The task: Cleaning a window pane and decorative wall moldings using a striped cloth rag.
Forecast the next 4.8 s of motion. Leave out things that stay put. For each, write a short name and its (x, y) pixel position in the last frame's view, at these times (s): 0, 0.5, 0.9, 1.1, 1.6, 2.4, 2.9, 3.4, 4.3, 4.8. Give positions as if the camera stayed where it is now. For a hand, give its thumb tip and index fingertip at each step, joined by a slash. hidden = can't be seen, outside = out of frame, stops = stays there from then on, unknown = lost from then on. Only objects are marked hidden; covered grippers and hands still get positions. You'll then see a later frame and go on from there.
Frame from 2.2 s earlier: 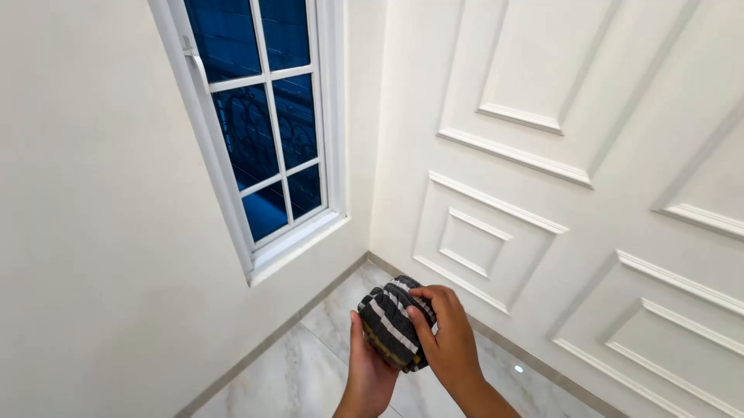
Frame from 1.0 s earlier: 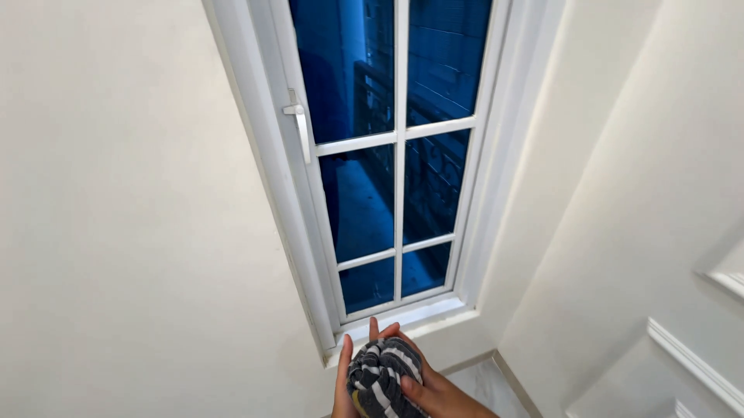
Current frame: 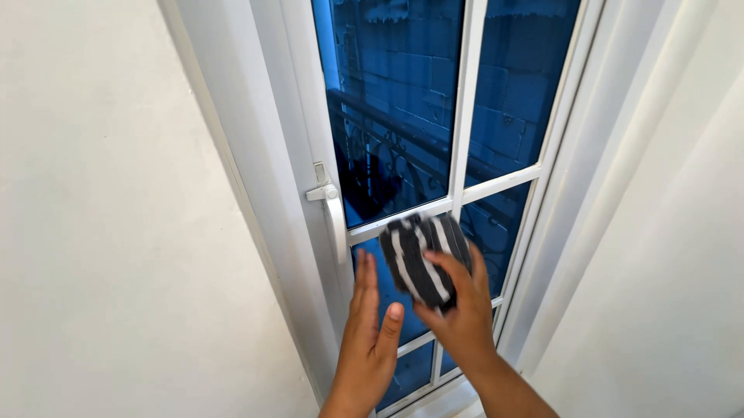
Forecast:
gray striped cloth rag: (424, 260) (448, 214) (487, 204) (501, 198) (447, 216) (485, 239) (442, 289) (438, 359) (451, 355) (418, 377)
left hand: (395, 301)/(368, 257) (418, 286)/(383, 238) (428, 273)/(412, 225) (446, 266)/(419, 217) (430, 264)/(393, 222) (413, 270)/(402, 220) (394, 339)/(383, 296) (427, 416)/(401, 361) outside/(389, 381) outside/(378, 397)
right hand: (415, 303)/(430, 253) (439, 245)/(443, 212) (474, 239)/(489, 209) (485, 229)/(498, 198) (451, 254)/(452, 216) (478, 274)/(488, 240) (433, 320)/(437, 296) (451, 392)/(431, 359) (447, 384)/(447, 351) (420, 405)/(414, 374)

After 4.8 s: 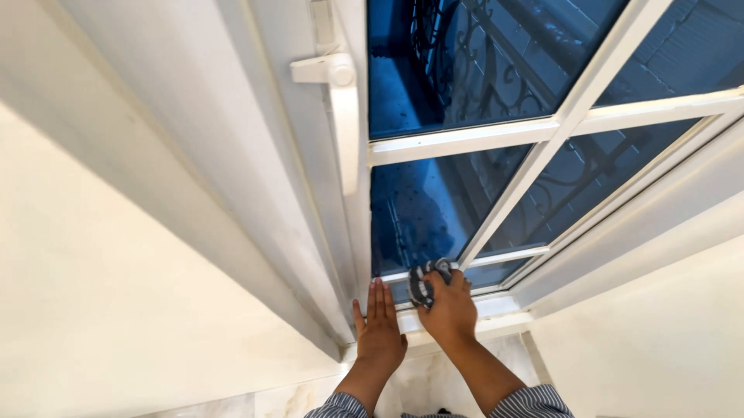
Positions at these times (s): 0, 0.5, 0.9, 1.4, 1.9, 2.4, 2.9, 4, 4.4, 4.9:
gray striped cloth rag: (430, 282) (432, 286) (426, 326) (396, 345) (437, 343) (374, 360) (471, 350) outside (364, 360) (379, 353)
left hand: (405, 337)/(383, 286) (396, 343)/(380, 307) (384, 340)/(375, 302) (352, 388)/(348, 351) (350, 380)/(346, 347) (369, 385)/(366, 351) (382, 379)/(374, 353) (343, 369)/(344, 345) (336, 335)/(339, 338) (360, 332)/(362, 320)
right hand: (424, 307)/(427, 278) (423, 311)/(426, 281) (419, 338)/(428, 308) (388, 345)/(405, 323) (431, 347)/(451, 333) (372, 382)/(363, 361) (474, 359)/(469, 338) outside/(325, 410) (375, 366)/(373, 346) (398, 353)/(415, 314)

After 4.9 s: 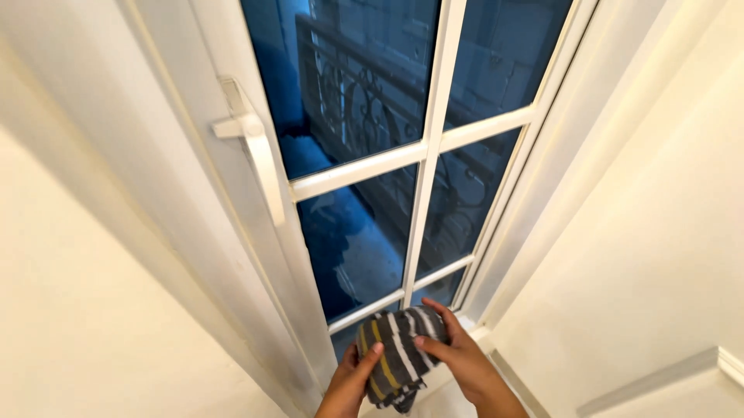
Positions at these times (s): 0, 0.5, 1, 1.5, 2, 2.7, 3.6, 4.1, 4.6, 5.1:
gray striped cloth rag: (399, 353) (439, 335) (441, 320) (449, 284) (436, 228) (343, 266) (397, 245) (381, 243) (378, 249) (368, 238)
left hand: (376, 341)/(372, 336) (436, 368)/(423, 308) (422, 320)/(431, 302) (441, 266)/(401, 232) (433, 244)/(415, 216) (311, 296)/(278, 248) (327, 228)/(336, 215) (289, 228)/(292, 245) (288, 246)/(293, 264) (284, 265)/(293, 277)
right hand: (417, 339)/(420, 304) (451, 324)/(430, 267) (457, 302)/(433, 244) (458, 259)/(444, 251) (413, 263)/(453, 204) (324, 288)/(325, 250) (412, 222)/(406, 186) (378, 222)/(370, 190) (370, 231)/(360, 199) (342, 241)/(336, 186)

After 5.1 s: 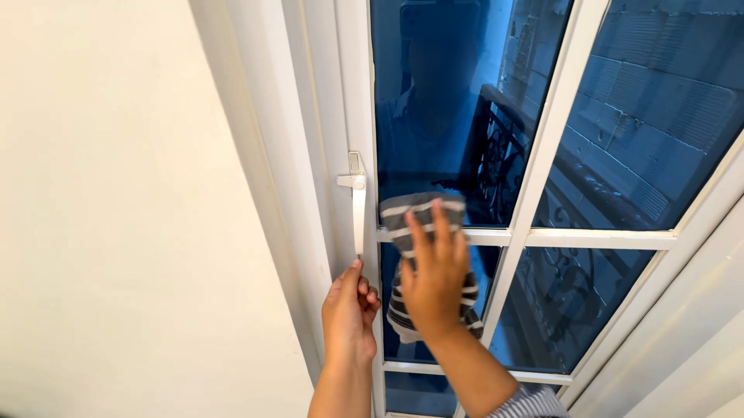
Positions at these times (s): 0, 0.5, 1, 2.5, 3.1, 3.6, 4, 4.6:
gray striped cloth rag: (423, 265) (402, 331) (519, 317) (498, 291) (499, 294) (528, 289) (521, 297) (517, 307)
left hand: (356, 262)/(359, 275) (373, 275)/(383, 271) (485, 244)/(487, 240) (460, 239)/(464, 240) (464, 250)/(465, 253) (465, 252)/(465, 250) (469, 249)/(477, 246) (458, 244)/(459, 257)
right hand: (403, 261)/(410, 215) (403, 321)/(398, 302) (551, 300)/(562, 279) (509, 265)/(510, 244) (511, 268)/(510, 247) (555, 267)/(562, 250) (540, 277)/(547, 258) (531, 286)/(536, 264)

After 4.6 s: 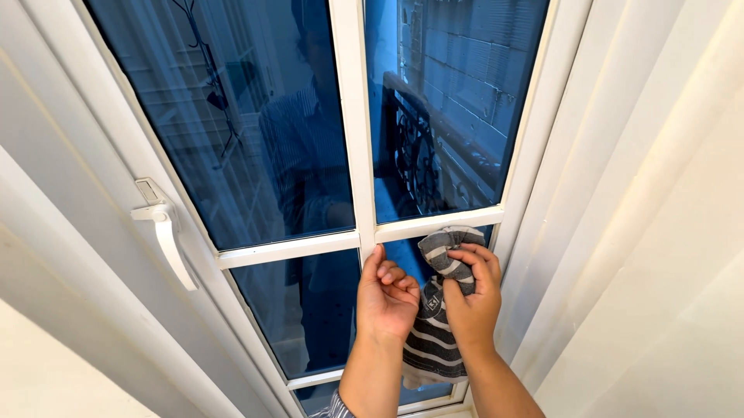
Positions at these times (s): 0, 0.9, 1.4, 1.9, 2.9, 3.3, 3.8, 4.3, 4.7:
gray striped cloth rag: (439, 304) (435, 305) (435, 306) (435, 306) (432, 305) (432, 302) (425, 261) (491, 267) (434, 320)
left hand: (375, 248)/(376, 262) (382, 246)/(386, 249) (379, 241)/(383, 255) (379, 241)/(387, 255) (371, 244)/(379, 255) (376, 242)/(385, 257) (394, 261)/(393, 257) (381, 268)/(378, 233) (384, 262)/(400, 226)
right hand: (451, 279)/(451, 257) (447, 279)/(448, 257) (449, 282)/(449, 260) (449, 282)/(448, 259) (447, 281)/(446, 258) (448, 279)/(449, 256) (410, 283)/(403, 241) (475, 267)/(490, 218) (453, 293)/(461, 269)

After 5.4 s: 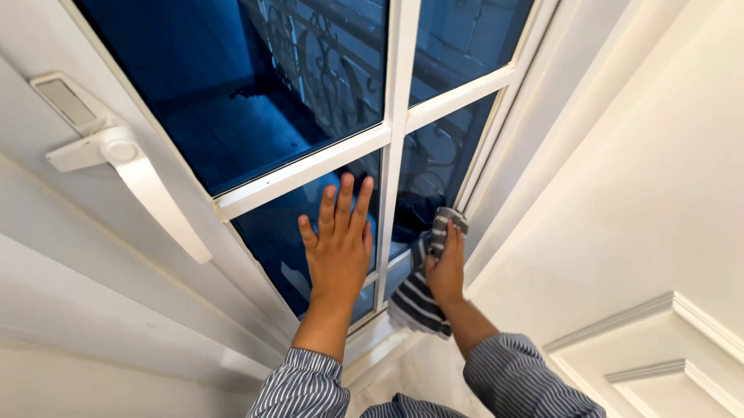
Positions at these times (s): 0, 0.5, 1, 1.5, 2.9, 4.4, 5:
gray striped cloth rag: (425, 279) (367, 362) (348, 356) (389, 329) (404, 353) (417, 263) (496, 236)
left hand: (366, 221)/(369, 181) (313, 326)/(333, 284) (324, 390)/(308, 354) (332, 395)/(307, 362) (348, 360)/(341, 350) (387, 280)/(368, 238) (458, 160)/(426, 123)
right hand: (432, 255)/(451, 220) (354, 335)/(349, 303) (338, 359)/(314, 330) (374, 325)/(364, 295) (385, 315)/(392, 290) (411, 265)/(401, 238) (495, 218)/(490, 178)

